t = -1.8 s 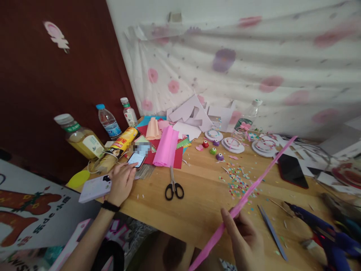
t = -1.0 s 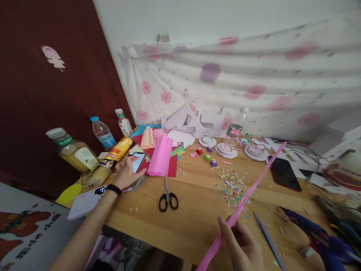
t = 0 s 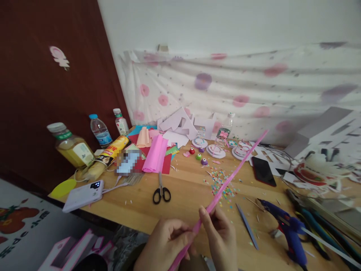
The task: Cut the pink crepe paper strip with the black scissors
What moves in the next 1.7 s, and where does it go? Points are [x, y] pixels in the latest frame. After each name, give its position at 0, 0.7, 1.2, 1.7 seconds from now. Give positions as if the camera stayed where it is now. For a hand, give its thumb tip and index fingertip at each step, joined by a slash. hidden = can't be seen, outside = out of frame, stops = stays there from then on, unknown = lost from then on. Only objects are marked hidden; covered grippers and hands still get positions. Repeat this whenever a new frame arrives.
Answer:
pink crepe paper strip: [219, 195] [237, 181] [218, 190] [219, 143]
left hand: [198, 232]/[195, 247] [191, 255]/outside [129, 173]/[122, 167] [137, 178]/[130, 167]
right hand: [201, 207]/[202, 222] [199, 216]/[200, 230] [209, 212]/[207, 230] [200, 216]/[199, 228]

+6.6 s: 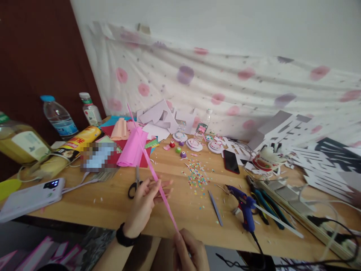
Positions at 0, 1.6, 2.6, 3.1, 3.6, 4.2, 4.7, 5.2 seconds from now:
pink crepe paper strip: [156, 179] hidden [185, 168] [173, 181] [190, 199] [155, 215] [165, 228] [166, 229]
black-handled scissors: [138, 183] [137, 180] [226, 165] [301, 165] [268, 170] [194, 192] [175, 210] [178, 209]
right hand: [174, 234]/[172, 259] [145, 190]/[142, 195] [178, 168]/[184, 160] [238, 152]/[237, 151] [209, 163]/[213, 157] [165, 194]/[164, 200] [149, 227]/[163, 221] [151, 228]/[170, 234]

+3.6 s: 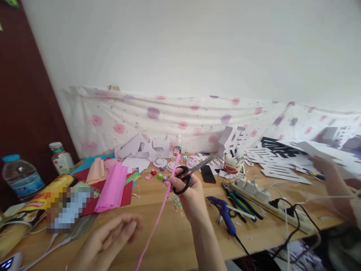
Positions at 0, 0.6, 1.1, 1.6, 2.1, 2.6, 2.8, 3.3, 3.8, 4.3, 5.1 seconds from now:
pink crepe paper strip: [161, 211] [135, 233] [144, 242] [145, 242] [146, 239] [146, 245] [145, 246] [145, 247] [145, 249] [147, 246] [152, 221]
black-handled scissors: [190, 173] [156, 200] [144, 216] [145, 213] [146, 212] [147, 215] [148, 217] [151, 217] [153, 216] [164, 211] [164, 203]
left hand: [135, 217]/[138, 219] [140, 193]/[139, 205] [142, 209]/[145, 213] [145, 208]/[147, 219] [145, 205]/[145, 217] [146, 208]/[146, 220] [146, 207]/[146, 218] [145, 208]/[146, 217] [147, 209]/[147, 217] [148, 204]/[147, 215] [146, 244]/[147, 255]
right hand: [169, 179]/[174, 174] [143, 215]/[144, 223] [131, 247]/[146, 244] [132, 246]/[153, 253] [134, 241]/[155, 260] [134, 252]/[154, 252] [132, 252]/[156, 255] [141, 244]/[160, 257] [139, 251]/[155, 253] [144, 239]/[150, 246] [149, 219]/[152, 225]

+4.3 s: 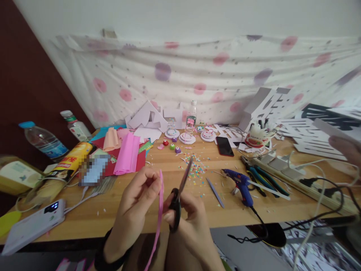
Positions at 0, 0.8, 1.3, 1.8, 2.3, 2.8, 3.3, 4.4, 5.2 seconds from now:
pink crepe paper strip: [159, 222] [165, 192] [158, 187] [163, 189] [163, 190] [163, 190] [168, 193] [172, 195] [177, 195]
black-handled scissors: [179, 193] [185, 187] [169, 193] [166, 195] [165, 197] [165, 196] [169, 195] [174, 194] [179, 190]
left hand: [159, 179]/[158, 189] [160, 212]/[161, 219] [157, 199]/[158, 210] [161, 205]/[163, 216] [162, 204]/[163, 217] [161, 206]/[161, 218] [164, 211]/[166, 221] [168, 216]/[170, 225] [171, 221]/[174, 228]
right hand: [156, 212]/[164, 217] [161, 191]/[165, 196] [153, 204]/[157, 214] [155, 205]/[160, 215] [152, 205]/[163, 216] [152, 204]/[163, 219] [157, 204]/[166, 216] [161, 201]/[169, 216] [167, 199]/[168, 212]

